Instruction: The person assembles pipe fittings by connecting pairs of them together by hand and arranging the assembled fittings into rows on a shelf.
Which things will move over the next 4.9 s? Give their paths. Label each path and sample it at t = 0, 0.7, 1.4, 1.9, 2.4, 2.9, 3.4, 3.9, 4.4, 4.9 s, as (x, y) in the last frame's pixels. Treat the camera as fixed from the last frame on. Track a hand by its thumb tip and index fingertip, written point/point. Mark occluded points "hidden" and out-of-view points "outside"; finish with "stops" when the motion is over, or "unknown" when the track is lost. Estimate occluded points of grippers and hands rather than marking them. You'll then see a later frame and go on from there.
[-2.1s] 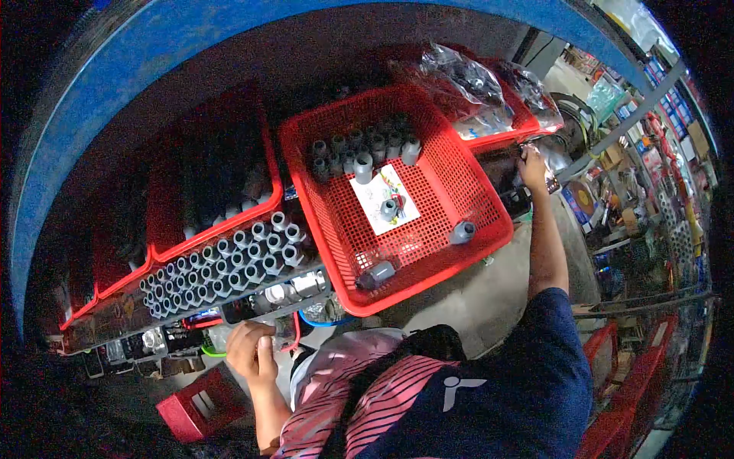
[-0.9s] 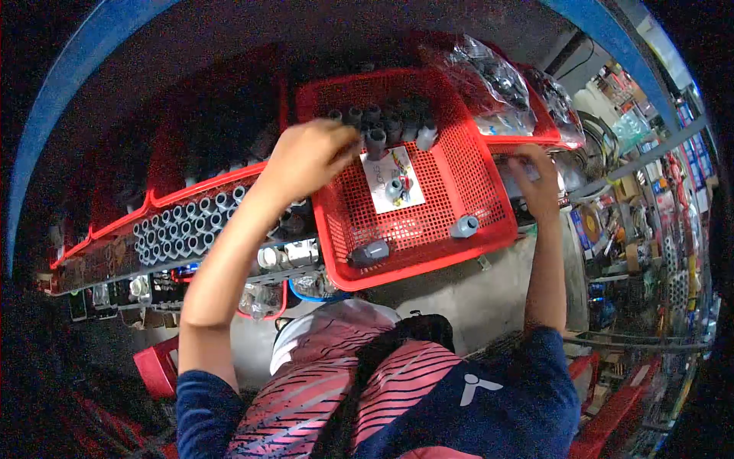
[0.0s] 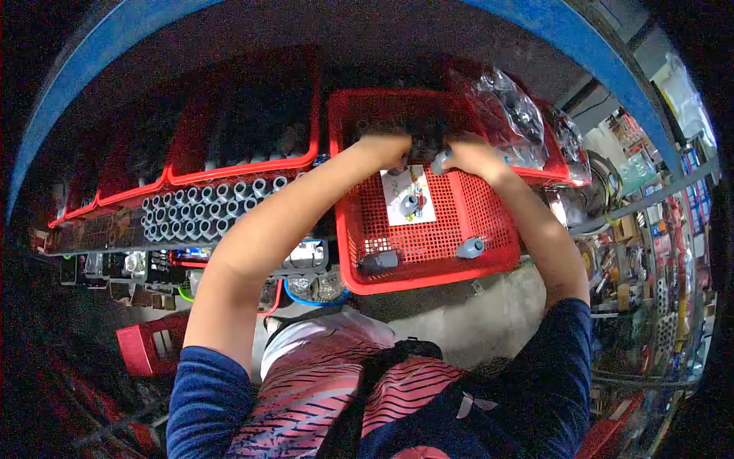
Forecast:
gray PVC pipe fitting: (397, 164) (228, 249) (128, 217) (138, 209) stops
gray PVC pipe fitting: (440, 162) (438, 226) (192, 301) (214, 323) (197, 306) (210, 304) (165, 284) (123, 235) (134, 231) (139, 229)
left hand: (398, 167)/(400, 159) (214, 269)/(200, 254) (122, 223)/(116, 212) (131, 219)/(127, 208) (131, 217)/(131, 209) (131, 218)/(132, 208) (128, 221)/(124, 211) (122, 228)/(123, 218) (137, 236)/(133, 222) (137, 237)/(134, 225)
right hand: (445, 166)/(445, 144) (460, 235)/(478, 203) (210, 310)/(218, 285) (228, 333)/(237, 310) (209, 312)/(213, 290) (222, 309)/(224, 288) (170, 290)/(170, 269) (122, 234)/(119, 220) (131, 232)/(127, 220) (135, 233)/(133, 221)

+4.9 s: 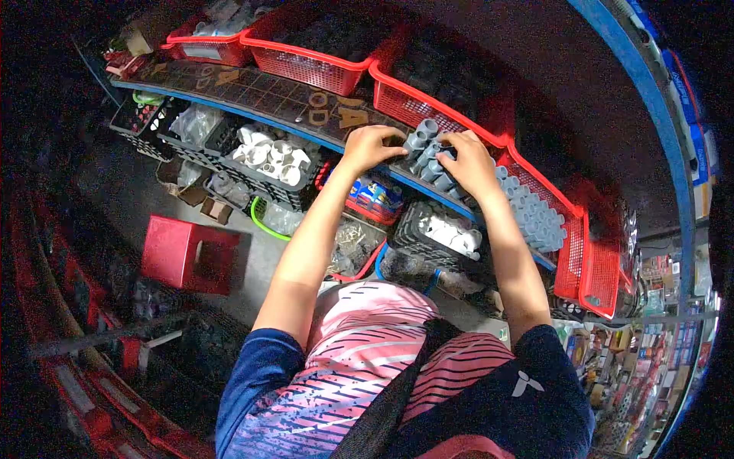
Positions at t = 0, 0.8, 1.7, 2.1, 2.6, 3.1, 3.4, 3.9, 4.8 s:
left hand: (407, 153)/(403, 136) (401, 150)/(395, 140) (437, 181)/(423, 164) (447, 278)/(448, 281) (474, 326)/(461, 327) (553, 346)/(538, 344) (592, 326)/(585, 324) (599, 284)/(602, 275) (563, 291)/(566, 275)
right hand: (438, 155)/(442, 142) (436, 150)/(442, 141) (451, 206)/(455, 201) (462, 332)/(449, 313) (462, 346)/(456, 315) (585, 336)/(585, 328) (611, 310)/(614, 303) (598, 302)/(600, 291) (603, 300)/(607, 294)

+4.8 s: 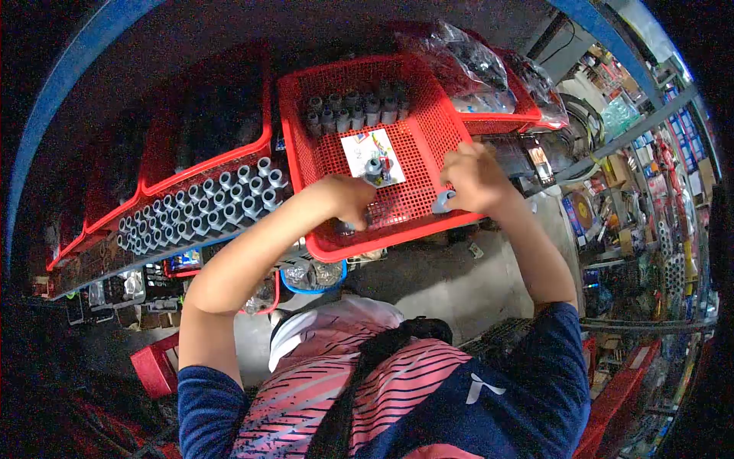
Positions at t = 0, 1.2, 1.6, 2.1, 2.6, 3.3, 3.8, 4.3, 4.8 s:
gray PVC pipe fitting: (374, 169) (373, 153) (290, 175) (128, 271) (107, 291) (116, 293) (106, 265) (117, 233) (118, 234)
gray PVC pipe fitting: (444, 202) (426, 183) (393, 161) (196, 267) (126, 274) (136, 250) stops
left hand: (353, 233)/(360, 203) (364, 162)/(362, 147) (274, 183)/(273, 166) (125, 281)/(119, 270) (107, 297)/(102, 288) (114, 298)/(111, 289) (103, 271)/(100, 262) (115, 238)/(111, 227) (116, 238)/(112, 228)
right hand: (453, 191)/(452, 177) (434, 187)/(424, 168) (400, 173)/(389, 135) (181, 285)/(165, 261) (114, 285)/(104, 274) (123, 261)/(112, 249) (118, 269)/(109, 262) (135, 295)/(133, 288) (140, 283)/(136, 271)

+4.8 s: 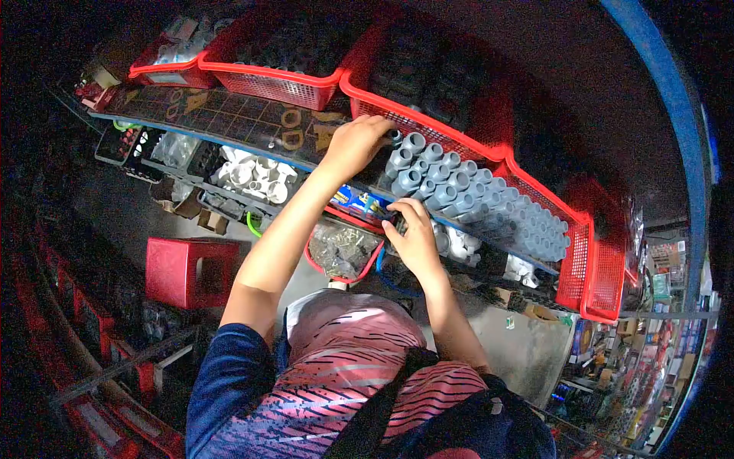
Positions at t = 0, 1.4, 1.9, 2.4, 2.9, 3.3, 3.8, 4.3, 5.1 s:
left hand: (386, 141)/(391, 125) (379, 176)/(375, 158) (443, 386)/(450, 375) (555, 372)/(550, 362) (602, 322)/(588, 320) (605, 298)/(598, 294) (617, 268)/(612, 258) (596, 230)/(595, 221) (577, 207)/(576, 204)
right hand: (388, 222)/(393, 206) (401, 236)/(404, 220) (490, 318)/(490, 304) (601, 346)/(602, 340) (617, 294)/(621, 295) (614, 284)/(620, 282) (610, 295)/(617, 295) (641, 282)/(642, 281) (589, 229)/(589, 222)

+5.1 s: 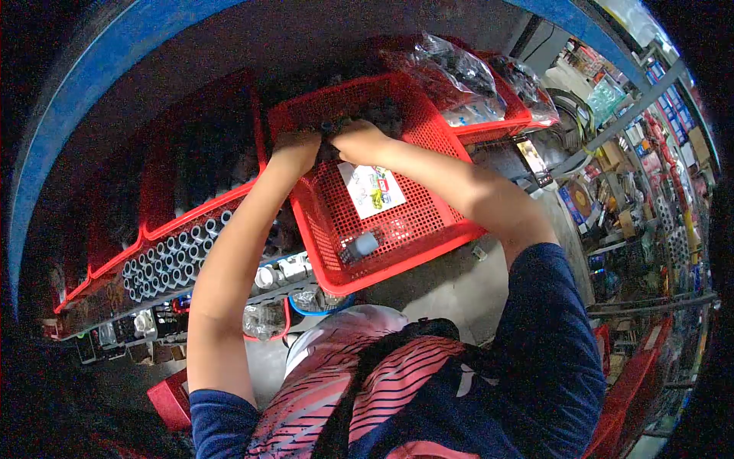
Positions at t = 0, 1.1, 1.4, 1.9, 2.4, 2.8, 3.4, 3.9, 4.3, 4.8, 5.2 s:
gray PVC pipe fitting: hidden (281, 222) (183, 359) (138, 405) (115, 325) (112, 289) stops
gray PVC pipe fitting: (329, 149) (364, 179) (333, 273) (165, 365) (148, 350) (144, 357) (141, 355) (103, 312) (108, 299) (115, 293) (115, 290)
left hand: (308, 144)/(313, 139) (273, 228)/(264, 205) (183, 366)/(177, 346) (140, 410)/(134, 404) (117, 329)/(113, 322) (120, 289)/(115, 278) (122, 283)/(118, 275) stops
right hand: (340, 148)/(336, 141) (387, 187)/(380, 160) (363, 283)/(360, 250) (184, 369)/(169, 351) (159, 354)/(154, 336) (152, 364)/(152, 351) (148, 364)/(148, 350) (112, 312)/(104, 301) (117, 296)/(109, 289) (123, 292)/(117, 285) (125, 290)/(118, 281)

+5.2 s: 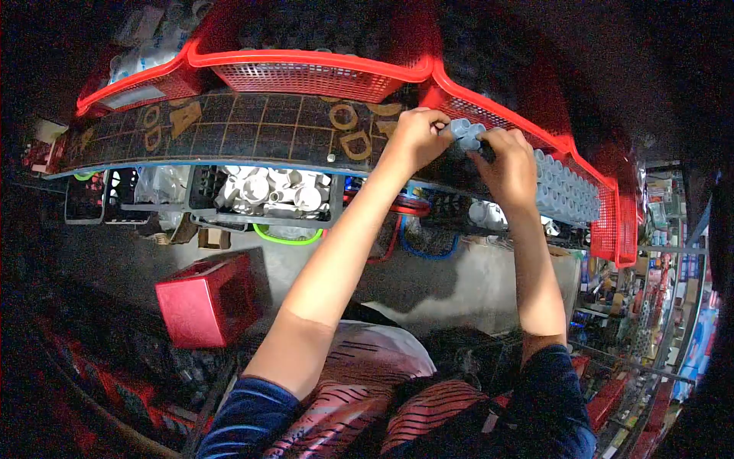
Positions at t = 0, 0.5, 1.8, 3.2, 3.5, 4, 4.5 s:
left hand: (446, 129)/(447, 119) (450, 133)/(449, 121) (450, 125)/(448, 123) (607, 294)/(608, 292) (606, 286)/(607, 282) (630, 268)/(630, 263) (614, 206)/(613, 205)
right hand: (478, 157)/(481, 138) (477, 155)/(481, 138) (464, 396)/(449, 370) (558, 356)/(555, 347) (565, 341)/(564, 334) (605, 318)/(601, 307) (628, 201)/(626, 193)

